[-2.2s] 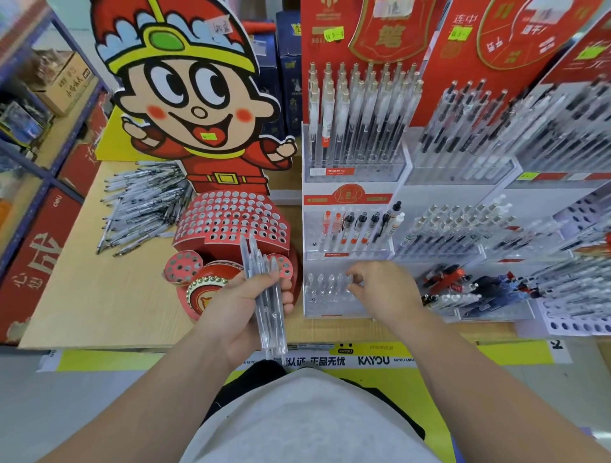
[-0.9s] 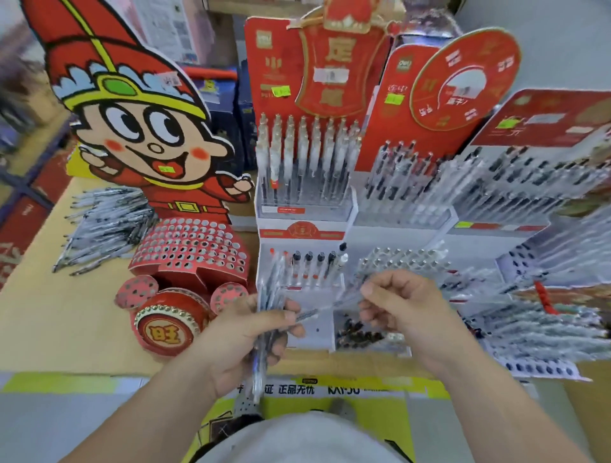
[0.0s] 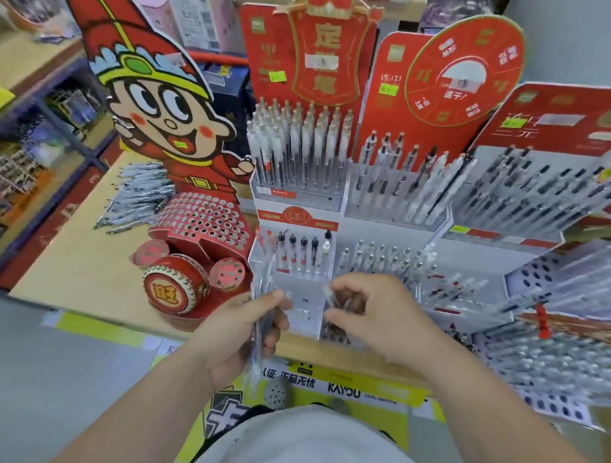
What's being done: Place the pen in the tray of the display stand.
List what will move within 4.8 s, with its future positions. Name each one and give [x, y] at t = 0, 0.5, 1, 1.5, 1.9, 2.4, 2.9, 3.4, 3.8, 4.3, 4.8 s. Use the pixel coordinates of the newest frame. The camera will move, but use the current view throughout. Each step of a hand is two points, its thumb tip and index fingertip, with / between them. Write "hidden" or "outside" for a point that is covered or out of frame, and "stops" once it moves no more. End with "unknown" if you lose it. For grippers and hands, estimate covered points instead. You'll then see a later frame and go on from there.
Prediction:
bunch of clear pens: [261, 320] [221, 312] [213, 305] [214, 308] [220, 311] [238, 300] [232, 276] [224, 276] [231, 284] [232, 294] [220, 299]
clear pen: [332, 301] [316, 290] [302, 296] [300, 300] [294, 300] stops
clear pen: hidden hidden hidden hidden hidden [247, 292] [242, 291] [261, 281] [272, 272] [323, 294] [309, 299]
left hand: [291, 292]/[290, 308] [243, 281]/[250, 292] [227, 263]/[241, 285] [231, 270]/[242, 288] [236, 278]/[251, 293] [258, 280]/[259, 282] [244, 261]/[246, 255] [235, 255]/[243, 253] [245, 261]/[245, 262] [245, 267]/[248, 273] [240, 269]/[239, 279]
right hand: [325, 314]/[325, 299] [309, 296]/[311, 288] [297, 300]/[300, 286] [302, 301]/[298, 296] [296, 297]/[302, 278] [240, 291]/[257, 299] [240, 314]/[252, 304] [279, 299]/[273, 290] [299, 286]/[297, 272] [339, 292]/[337, 279] [315, 301]/[316, 288]

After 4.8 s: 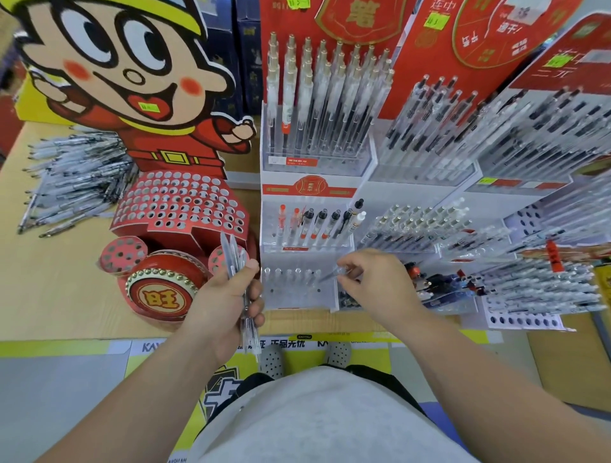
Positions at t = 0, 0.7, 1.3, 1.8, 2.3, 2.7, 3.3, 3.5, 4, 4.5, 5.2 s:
bunch of clear pens: [241, 294] [240, 297] [285, 302] [294, 311] [272, 296] [271, 289] [283, 291] [274, 297] [253, 315] [252, 310] [257, 309]
clear pen: hidden hidden [306, 273] [311, 279] [326, 256] [319, 275] [341, 291] [361, 281] [346, 269] [335, 274] [337, 274]
left hand: [257, 257]/[256, 267] [249, 257]/[262, 270] [305, 287]/[314, 283] [324, 301]/[325, 294] [297, 270]/[301, 274] [297, 253]/[296, 257] [317, 256]/[311, 262] [292, 263]/[292, 267] [262, 280]/[275, 274] [262, 278]/[272, 272] [268, 276]/[276, 270]
right hand: [341, 275]/[338, 261] [331, 273]/[322, 269] [314, 258]/[318, 265] [317, 262]/[324, 264] [360, 264]/[363, 259] [332, 296]/[335, 278] [317, 276]/[318, 271] [348, 265]/[352, 251] [345, 271]/[352, 263] [330, 279]/[335, 267] [334, 276]/[333, 265]

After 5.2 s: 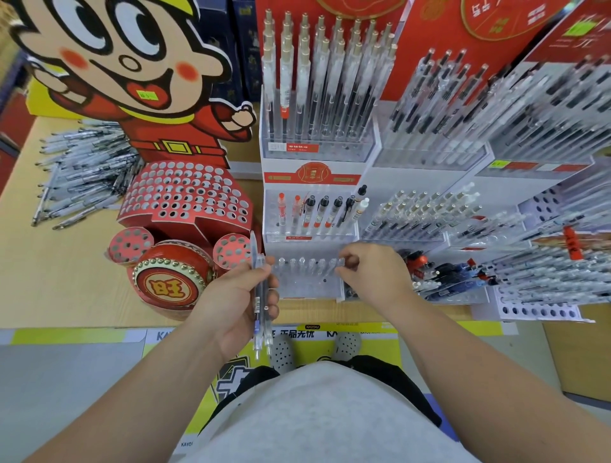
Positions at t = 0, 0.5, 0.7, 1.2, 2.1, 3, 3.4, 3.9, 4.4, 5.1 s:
bunch of clear pens: [261, 298] [265, 297] [264, 290] [274, 275] [233, 339] [155, 299] [171, 299] [183, 289] [186, 289] [192, 297]
clear pen: hidden hidden hidden [298, 279] [298, 306] [286, 277] [274, 269] [275, 272] stops
left hand: [271, 265]/[280, 259] [275, 262]/[283, 255] [274, 255]/[273, 253] [272, 244]/[275, 241] [254, 306]/[259, 299] [175, 266]/[180, 274] [188, 276]/[197, 282] [193, 261]/[207, 265] [193, 274]/[206, 267] [208, 281]/[216, 280]
right hand: [339, 265]/[339, 254] [336, 261]/[345, 248] [322, 256]/[332, 260] [312, 303]/[318, 288] [337, 300]/[333, 301] [291, 278]/[294, 268] [277, 268]/[278, 259] [275, 274]/[277, 266] [266, 280]/[264, 263] [268, 277]/[272, 269]

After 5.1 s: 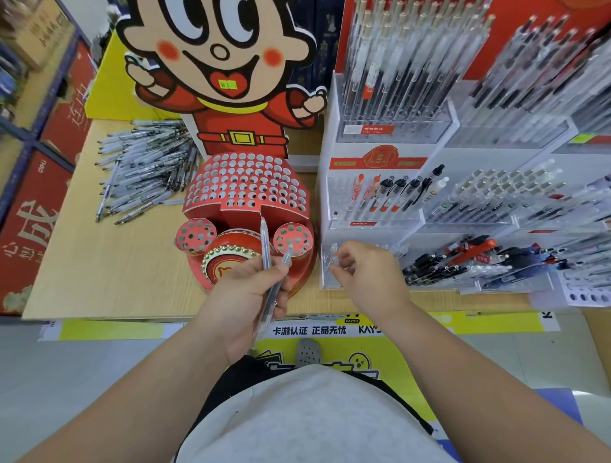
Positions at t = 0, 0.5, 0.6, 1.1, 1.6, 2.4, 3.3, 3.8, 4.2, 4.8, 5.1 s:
clear pen: hidden [328, 288] [360, 257] [365, 265] [356, 278] [360, 254] [342, 261] [342, 262] hidden hidden hidden
clear pen: hidden [322, 246] [325, 254] [311, 233] [335, 247] [279, 268] [278, 268] [282, 272] [328, 268] [399, 271] [395, 270]
left hand: [285, 266]/[292, 265] [349, 264]/[344, 267] [345, 266]/[344, 269] [333, 248]/[338, 256] [356, 268]/[346, 279] [277, 263]/[300, 275] [277, 265]/[299, 274] [279, 270]/[303, 277] [323, 273]/[336, 287] [364, 259]/[369, 256] [386, 266]/[388, 262]
right hand: [332, 265]/[336, 257] [349, 244]/[353, 249] [371, 239]/[375, 244] [388, 268]/[392, 269] [354, 292]/[356, 279] [358, 262]/[360, 253] [344, 264]/[343, 259] [343, 262]/[342, 255] [363, 262]/[368, 244] [403, 281]/[406, 274] [389, 279]/[387, 275]

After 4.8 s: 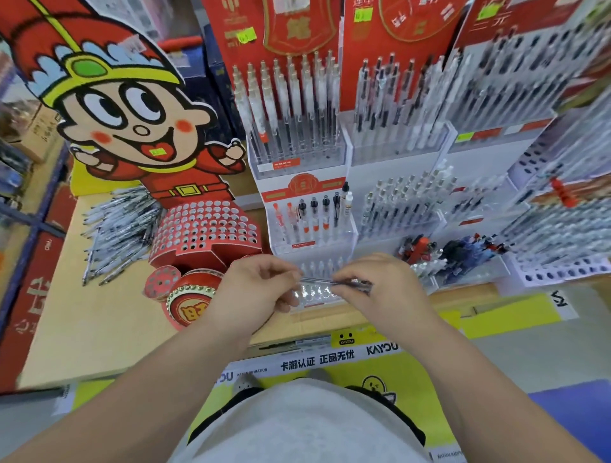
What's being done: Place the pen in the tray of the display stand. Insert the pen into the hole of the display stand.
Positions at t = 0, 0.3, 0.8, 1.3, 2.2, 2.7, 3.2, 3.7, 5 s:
clear pen: [327, 282] [320, 281] [335, 284] [313, 275] [305, 283] [311, 281] hidden hidden hidden
left hand: [294, 277]/[297, 273] [314, 279]/[311, 275] [281, 277]/[279, 278] [283, 282]/[284, 280] [284, 284]/[286, 281] [273, 269]/[270, 263] [90, 261]/[85, 257] [36, 273]/[40, 260] [100, 238]/[77, 239]
right hand: [332, 290]/[334, 283] [315, 291]/[312, 287] [330, 283]/[330, 265] [312, 281]/[312, 270] [306, 283]/[306, 278] [304, 275]/[311, 279] [124, 255]/[138, 258] [68, 291]/[92, 280] [140, 230]/[167, 222]

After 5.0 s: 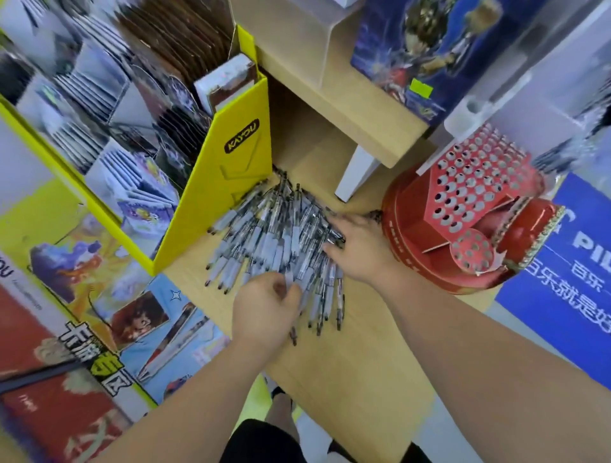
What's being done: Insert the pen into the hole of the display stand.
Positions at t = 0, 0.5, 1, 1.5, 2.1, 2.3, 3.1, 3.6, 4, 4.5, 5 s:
bunch of grey-grip pens with black tips: [301, 253] [305, 255] [305, 257] [303, 258] [308, 262] [308, 262] [312, 267] [321, 264] [317, 247] [311, 240] [320, 276]
left hand: [294, 283]/[284, 302] [268, 218]/[265, 229] [281, 233]/[267, 239] [283, 248]/[279, 237] [292, 250]/[290, 229] [308, 229]/[301, 244] [320, 275]/[288, 239] [330, 255]/[295, 223] [326, 236]/[311, 211] [318, 221]/[302, 210] [331, 270]/[328, 252]
right hand: [324, 240]/[330, 214] [347, 251]/[341, 233] [329, 264]/[328, 263] [313, 254]/[332, 246] [310, 253]/[322, 247] [307, 253]/[319, 246] [329, 260]/[339, 252] [339, 255]/[350, 244] [335, 234]/[345, 222] [324, 225]/[334, 212] [334, 258]/[346, 246]

